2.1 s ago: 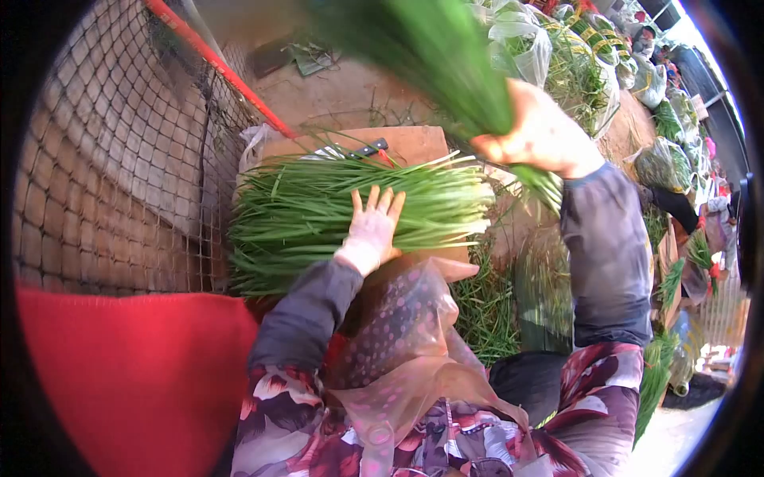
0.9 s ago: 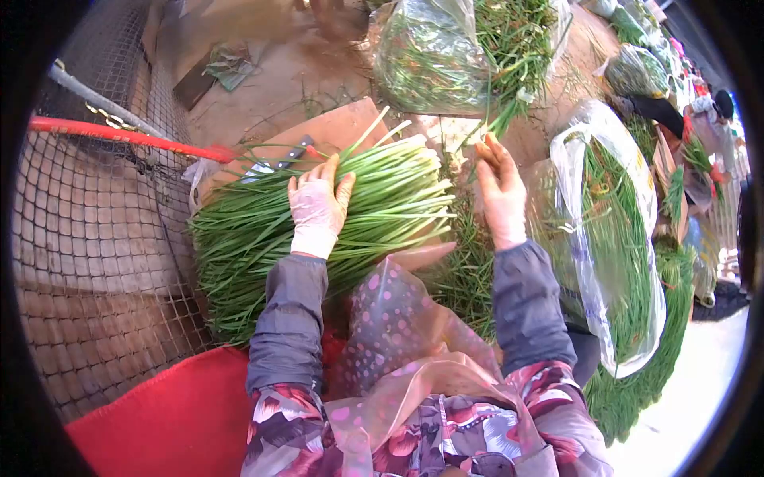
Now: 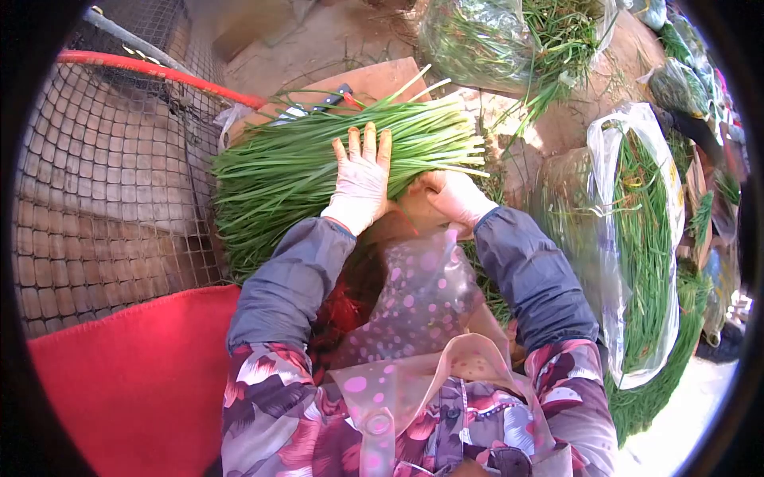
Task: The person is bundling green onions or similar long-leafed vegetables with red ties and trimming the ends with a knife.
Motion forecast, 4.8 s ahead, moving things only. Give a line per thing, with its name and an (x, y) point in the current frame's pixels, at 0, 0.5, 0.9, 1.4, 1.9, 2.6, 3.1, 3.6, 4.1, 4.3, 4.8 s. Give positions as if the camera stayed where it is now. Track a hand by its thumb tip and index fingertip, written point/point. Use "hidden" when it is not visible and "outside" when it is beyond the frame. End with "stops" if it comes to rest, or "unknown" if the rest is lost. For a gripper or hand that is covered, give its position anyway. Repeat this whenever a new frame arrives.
bundle of green chives: (346, 169) (337, 160) (337, 155) (342, 156) (329, 150) (338, 153) (336, 161) (338, 170) (338, 177) (340, 176) (338, 192)
red tie: (351, 101) (351, 101) (351, 101) (423, 196) (382, 168) (396, 192) (400, 198) (394, 195) (399, 203) (398, 202) (395, 213)
left hand: (395, 204)/(381, 127) (373, 174)/(374, 108) (371, 171)/(375, 109) (375, 171)/(376, 112) (356, 149)/(361, 117) (382, 131)/(383, 126) (380, 127)/(384, 108) (376, 133)/(372, 131) (378, 147)/(383, 134) (399, 136)/(406, 117) (384, 163)/(385, 160)
right hand: (427, 193)/(417, 186) (416, 232)/(419, 202) (396, 221)/(391, 213) (413, 193)/(411, 192) (380, 162)/(382, 156) (400, 187)/(396, 185) (398, 190)/(399, 180) (398, 193)/(401, 181) (401, 203)/(404, 193) (401, 203)/(403, 193) (402, 209)/(407, 199)

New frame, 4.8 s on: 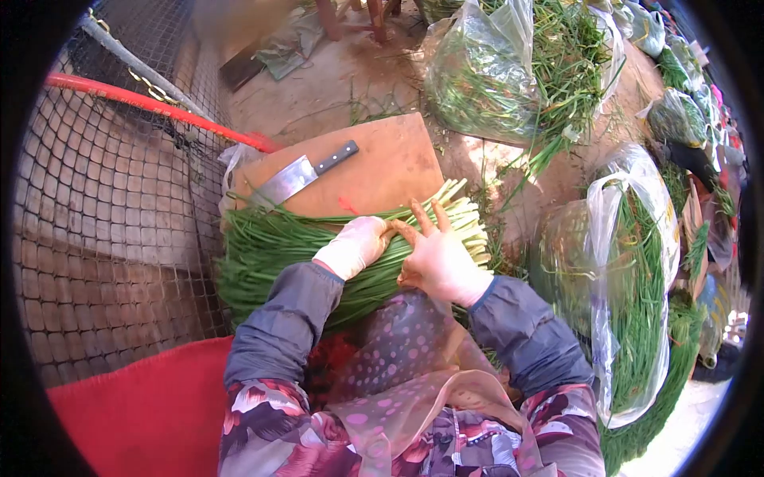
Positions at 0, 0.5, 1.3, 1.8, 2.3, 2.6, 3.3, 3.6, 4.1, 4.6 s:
bundle of green chives: (346, 260) (334, 261) (356, 258) (362, 257) (384, 247) (345, 284) (329, 261) (327, 263) stops
red tie: (400, 280) (336, 212) (337, 213) (377, 203) (391, 211) (353, 234) (399, 228) stops
left hand: (391, 232)/(392, 228) (383, 228)/(386, 217) (353, 210)/(342, 219) (378, 215)/(374, 211) (383, 218)/(380, 209) (394, 209)/(392, 205) (385, 216)/(386, 212) stops
right hand: (408, 283)/(413, 273) (402, 276)/(407, 264) (406, 277)/(407, 264) (409, 283)/(412, 269) (410, 282)/(414, 272) (420, 297)/(416, 291) (386, 237)/(388, 246) stops

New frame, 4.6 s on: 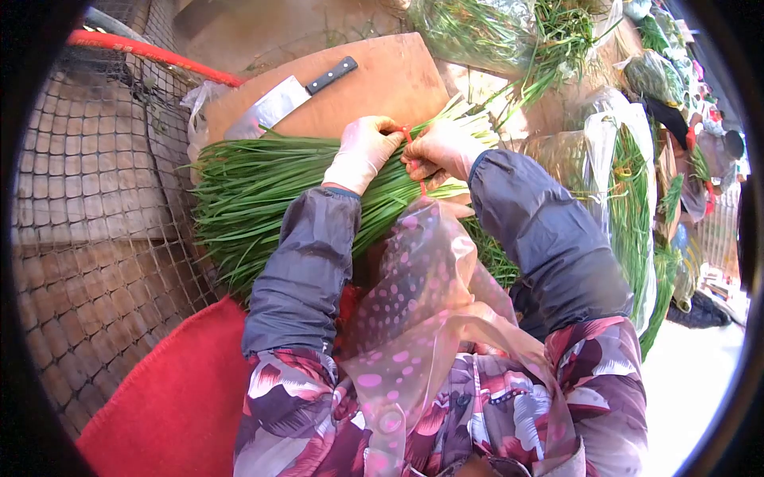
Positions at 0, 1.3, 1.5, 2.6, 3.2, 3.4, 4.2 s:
bundle of green chives: (328, 188) (336, 178) (353, 179) (392, 174) (517, 12) (518, 2) (410, 144)
red tie: (408, 141) (412, 166) (428, 179) (438, 171) hidden hidden (353, 175)
left hand: (401, 134)/(395, 130) (404, 139)/(405, 136) (422, 155)/(424, 154) (402, 213)/(403, 182) (395, 118)/(381, 83) (426, 74)/(411, 45) (347, 166)/(324, 137)
right hand: (403, 153)/(407, 158) (434, 180)/(405, 109) (434, 185)/(408, 113) (441, 213)/(440, 140) (453, 213)/(423, 147) (448, 218)/(433, 141) (470, 213)/(449, 211)

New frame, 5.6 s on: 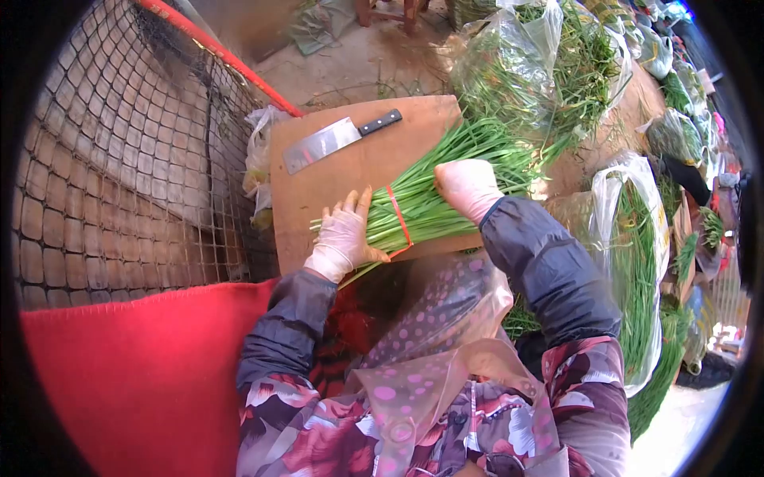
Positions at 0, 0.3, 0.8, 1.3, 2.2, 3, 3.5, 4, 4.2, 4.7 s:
bundle of green chives: (427, 200) (430, 199) (428, 199) (424, 207) (431, 206) (432, 189) (440, 192) (281, 147) (180, 163) (368, 164)
black-handled cleaver: (343, 137) (343, 137) (343, 137) (343, 137) (343, 137) (343, 137) (343, 137) (343, 137) (343, 137) (414, 147)
red tie: (399, 217) (400, 217) (399, 218) (399, 217) (405, 229) (393, 207) (397, 207) (236, 141) (174, 219) (346, 197)
left hand: (383, 259)/(365, 187) (385, 254)/(367, 191) (382, 253)/(370, 200) (358, 258)/(345, 197) (389, 265)/(394, 192) (394, 228)/(382, 185) (407, 279)/(403, 242) (184, 163)/(233, 123) (135, 218)/(128, 163) (360, 200)/(353, 147)
right hand: (440, 182)/(449, 182) (481, 176)/(488, 168) (403, 205)/(410, 201) (490, 159)/(499, 159) (407, 244)/(399, 256) (390, 188)/(382, 196) (439, 205)/(419, 176) (351, 296)/(350, 160) (428, 152)/(424, 117) (467, 163)/(456, 143)

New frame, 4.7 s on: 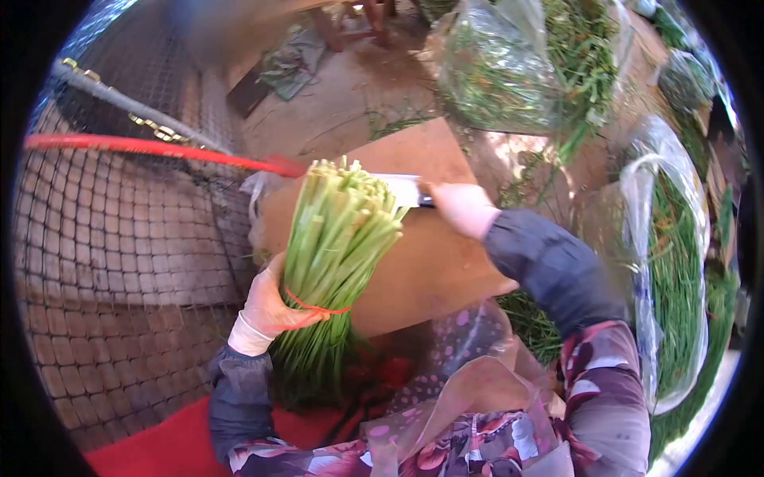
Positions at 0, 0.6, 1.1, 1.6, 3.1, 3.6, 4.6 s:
bundle of green chives: (328, 265) (396, 285) (366, 286) (368, 272) (348, 299) (568, 409) (653, 467)
black-handled cleaver: (400, 191) (506, 251) (479, 248) (448, 210) (335, 213) stops
red tie: (313, 309) (420, 300) (440, 280) (448, 276) (332, 349) (508, 461) hidden
left hand: (328, 309)/(310, 247) (441, 284)/(423, 207) (442, 270)/(421, 228) (438, 268)/(420, 225) (352, 353)/(319, 293) (497, 473)/(522, 419) outside/(649, 470)
right hand: (457, 206)/(439, 184) (537, 318)/(534, 293) (516, 296)/(512, 305) (466, 265)/(469, 267) (503, 206)/(498, 186) (696, 397)/(697, 371) outside

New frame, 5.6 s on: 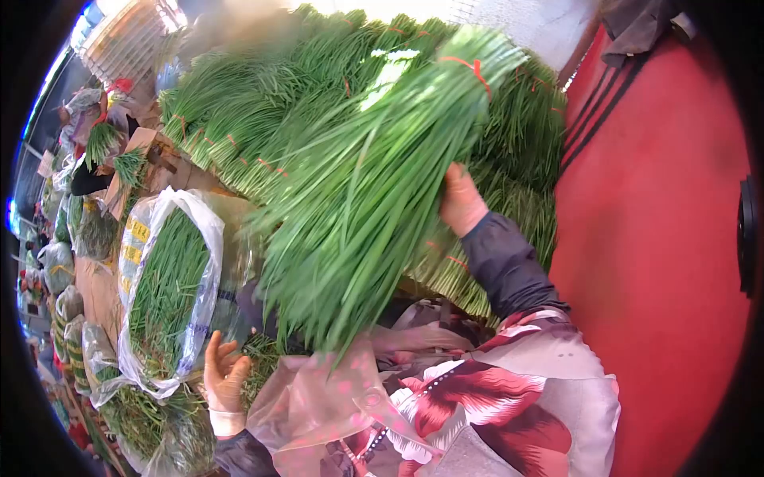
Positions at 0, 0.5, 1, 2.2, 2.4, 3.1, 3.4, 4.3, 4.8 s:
bundle of green chives: (382, 179) (451, 189) (473, 163) hidden hidden hidden hidden hidden hidden
red tie: (475, 69) (538, 159) (548, 165) hidden hidden hidden hidden hidden hidden
left hand: (241, 362)/(215, 334) (237, 347)/(224, 330) (244, 348)/(232, 335) (371, 474)/(370, 471) (409, 451)/(412, 449) (399, 464)/(401, 464) (391, 468)/(394, 468) outside outside
right hand: (456, 158)/(430, 149) (499, 176)/(488, 173) (512, 147)/(502, 146) (188, 344)/(196, 346) (217, 405)/(217, 404) (257, 396)/(261, 392) (258, 398)/(261, 395) (251, 397)/(254, 395) (161, 312)/(159, 309)

